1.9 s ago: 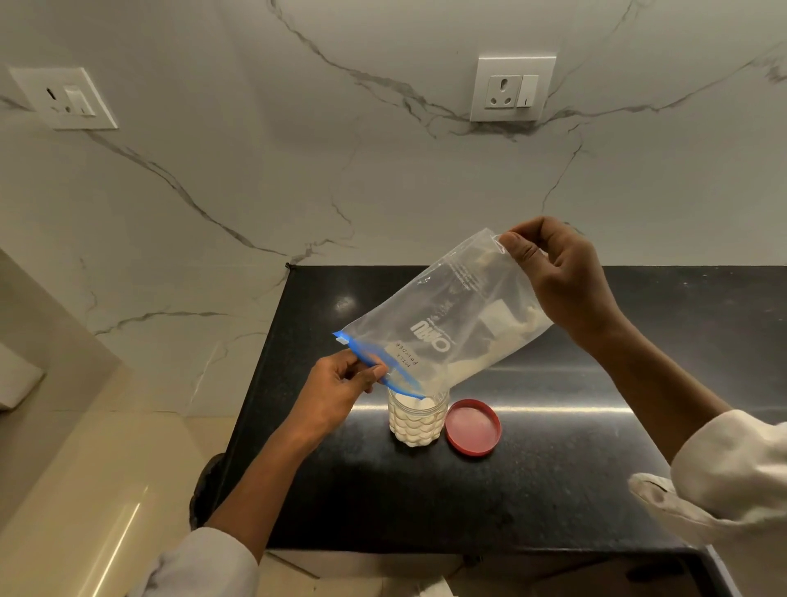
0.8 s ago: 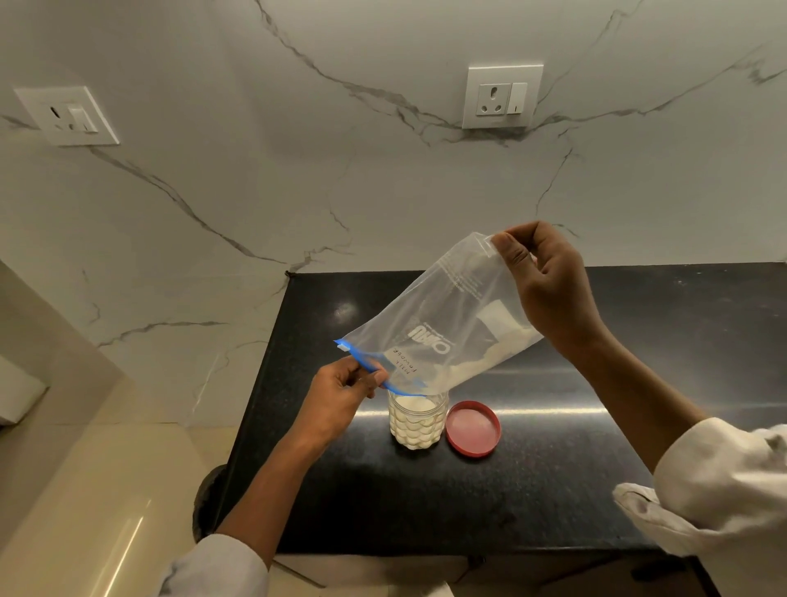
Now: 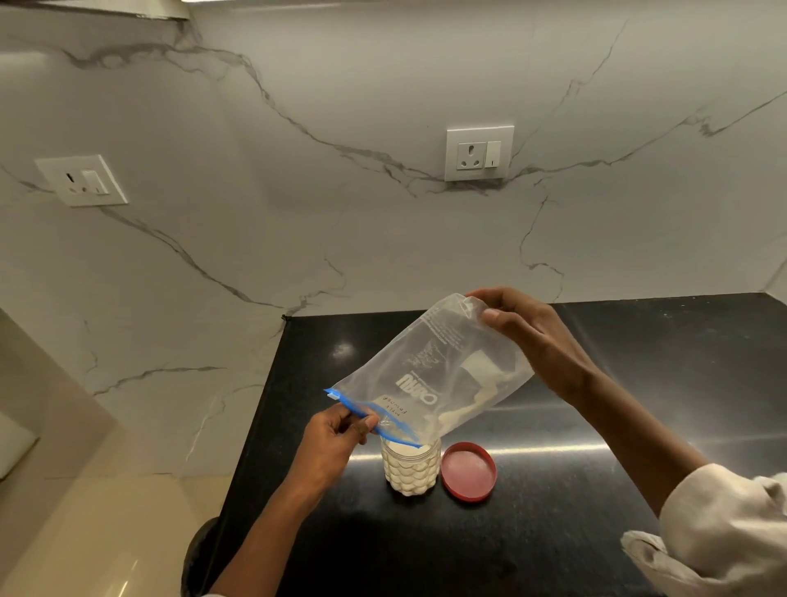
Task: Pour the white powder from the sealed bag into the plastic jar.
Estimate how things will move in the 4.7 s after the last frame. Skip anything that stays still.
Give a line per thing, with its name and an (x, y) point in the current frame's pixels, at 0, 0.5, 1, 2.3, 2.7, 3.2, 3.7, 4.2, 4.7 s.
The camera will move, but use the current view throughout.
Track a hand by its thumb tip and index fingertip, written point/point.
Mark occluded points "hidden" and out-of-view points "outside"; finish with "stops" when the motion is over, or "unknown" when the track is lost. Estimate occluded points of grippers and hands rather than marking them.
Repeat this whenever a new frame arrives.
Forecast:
clear zip bag with blue seal: (433, 373) (431, 371) (433, 368) (422, 355) (418, 356) (418, 350) (418, 348) (414, 350) (414, 353)
right hand: (485, 315)/(465, 301) (467, 324)/(467, 313) (463, 344)/(467, 323) (467, 322)/(462, 322) (464, 317)/(460, 316) (467, 308)/(464, 308) (464, 311)/(460, 314) (460, 311)/(458, 315) (465, 311)/(466, 317)

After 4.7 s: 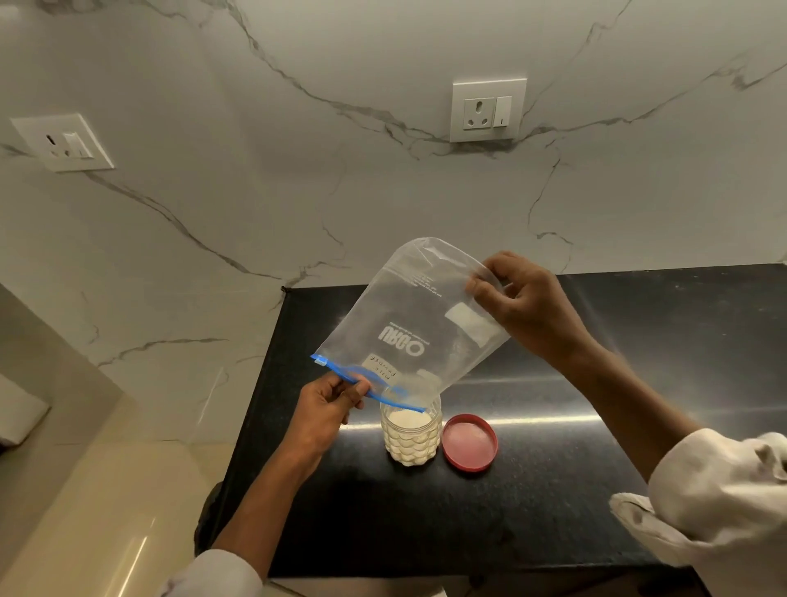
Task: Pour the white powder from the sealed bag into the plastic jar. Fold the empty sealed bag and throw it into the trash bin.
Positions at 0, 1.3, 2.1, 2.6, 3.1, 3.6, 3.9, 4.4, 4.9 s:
clear zip bag with blue seal: (416, 325) (415, 327) (420, 331) (424, 325) (423, 330) (452, 331) (496, 341) (456, 312) (437, 313)
left hand: (364, 384)/(368, 378) (364, 384)/(373, 378) (365, 384)/(373, 379) (369, 385)/(375, 381) (369, 389)/(378, 385) (381, 375)/(383, 371) (420, 328)/(416, 326) (447, 257)/(450, 243) (442, 255)/(445, 250)
right hand: (470, 280)/(470, 286) (463, 291)/(464, 276) (457, 321)/(454, 293) (476, 271)/(471, 276) (475, 272)/(472, 274) (531, 282)/(522, 289) (574, 348)/(563, 343) (535, 273)/(537, 253) (492, 252)/(487, 254)

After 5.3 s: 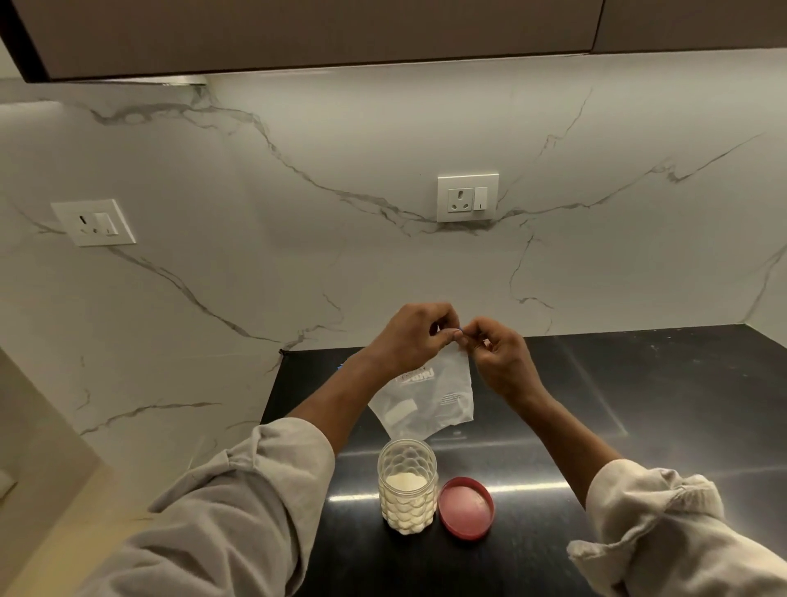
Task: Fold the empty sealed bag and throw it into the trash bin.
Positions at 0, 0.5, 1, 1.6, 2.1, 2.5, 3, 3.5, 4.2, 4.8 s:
clear zip bag with blue seal: (422, 388) (454, 369) (460, 359) (435, 352) (409, 357) (402, 356) (396, 332) (417, 342) (421, 350) (378, 369)
left hand: (457, 333)/(453, 330) (406, 332)/(404, 332) (420, 350)/(414, 336) (391, 340)/(395, 333) (377, 348)/(381, 334) (328, 323)/(381, 345) (393, 337)/(395, 339) (403, 352)/(396, 327) (383, 337)/(409, 356) (375, 362)/(371, 355)
right hand: (460, 336)/(462, 343) (517, 326)/(513, 328) (516, 286)/(506, 287) (476, 352)/(464, 333) (461, 346)/(433, 332) (454, 347)/(430, 353) (438, 362)/(418, 357) (434, 334)/(431, 331) (449, 349)/(433, 338) (405, 373)/(387, 362)

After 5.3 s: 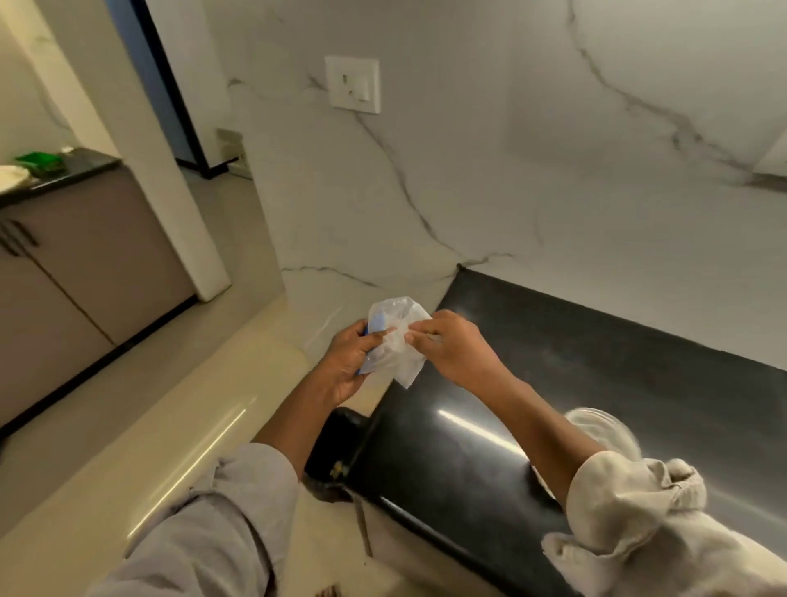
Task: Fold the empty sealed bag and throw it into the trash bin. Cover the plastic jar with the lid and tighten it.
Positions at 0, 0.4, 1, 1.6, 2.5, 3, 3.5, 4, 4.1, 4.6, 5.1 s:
clear zip bag with blue seal: (397, 338) (290, 379) (309, 415) (302, 398) hidden hidden hidden hidden hidden hidden hidden
clear textured plastic jar: (596, 441) (596, 441) (596, 441) (596, 441) (596, 441) (596, 441) (594, 465) (615, 465) (622, 468) (637, 478) (628, 469)
red round jar lid: (642, 517) (642, 517) (642, 517) (642, 517) (642, 517) (642, 517) (634, 515) (686, 479) (690, 473) (660, 440) (645, 429)
left hand: (393, 332)/(394, 325) (283, 382)/(289, 374) (279, 449)/(282, 444) (295, 404)/(302, 392) (467, 366)/(449, 313) (631, 434)/(597, 375) (628, 500)/(581, 398) (645, 512)/(601, 424) (655, 517)/(612, 426) (677, 510)/(638, 419) (664, 495)/(628, 410)
right hand: (408, 332)/(404, 337) (309, 374)/(308, 348) (316, 421)/(334, 402) (305, 403)/(312, 394) (455, 352)/(460, 304) (676, 426)/(686, 391) (598, 527)/(646, 479) (646, 498)/(698, 417) (647, 494)/(704, 410) (635, 460)/(641, 393) (621, 448)/(622, 390)

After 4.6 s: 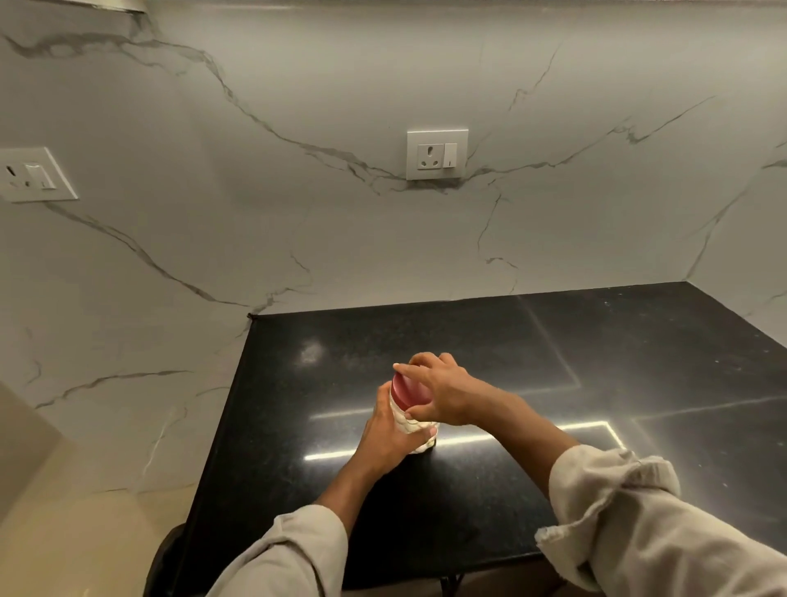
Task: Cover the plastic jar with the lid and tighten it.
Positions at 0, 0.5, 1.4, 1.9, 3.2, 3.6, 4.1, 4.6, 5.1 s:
clear textured plastic jar: (414, 423) (410, 421) (410, 424) (411, 429) (397, 398) (396, 413) (396, 408) (392, 384) (388, 377)
red round jar lid: (412, 388) (404, 384) (402, 382) (398, 392) (400, 355) (393, 377) (395, 370) (385, 342) (383, 337)
left hand: (443, 430)/(405, 379) (434, 424)/(399, 376) (436, 430)/(400, 381) (436, 431)/(402, 388) (381, 382)/(421, 387) (385, 387)/(429, 404) (386, 385)/(427, 399) (380, 366)/(419, 370) (377, 364)/(414, 367)
right hand: (406, 411)/(395, 359) (397, 407)/(386, 363) (384, 388)/(388, 363) (387, 410)/(393, 375) (379, 372)/(371, 336) (379, 403)/(356, 361) (389, 402)/(356, 354) (363, 361)/(362, 325) (378, 364)/(361, 317)

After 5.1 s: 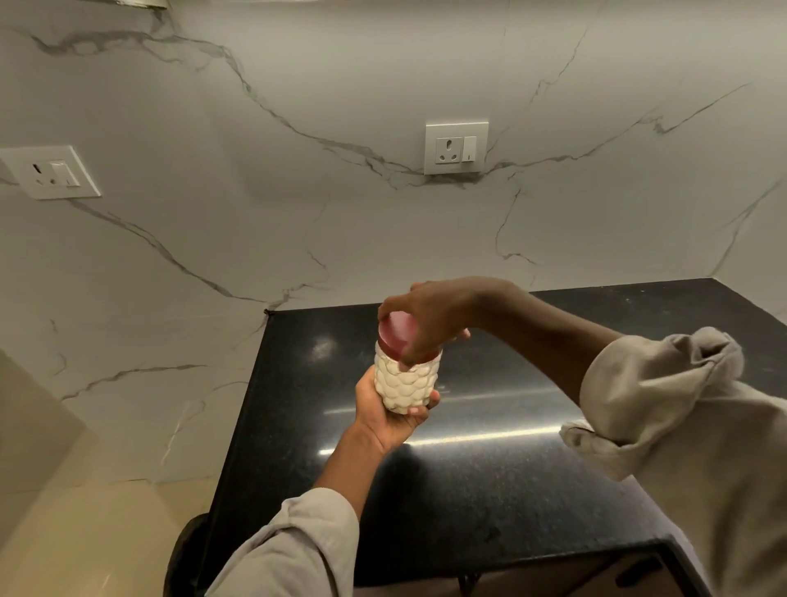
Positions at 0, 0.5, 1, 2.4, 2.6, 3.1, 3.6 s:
clear textured plastic jar: (407, 374) (400, 375) (400, 384) (403, 381) (415, 380) (435, 402) (428, 409)
red round jar lid: (405, 334) (399, 334) (394, 341) (409, 345) (414, 336) (426, 363) (427, 377)
left hand: (396, 361)/(434, 364) (385, 359)/(426, 364) (385, 365)/(429, 370) (380, 371)/(419, 369) (382, 368)/(408, 369) (456, 404)/(415, 360) (452, 416)/(410, 374)
right hand: (399, 362)/(381, 314) (374, 344)/(401, 311) (371, 361)/(385, 311) (387, 362)/(390, 317) (393, 355)/(402, 313) (413, 382)/(428, 337) (422, 407)/(424, 362)

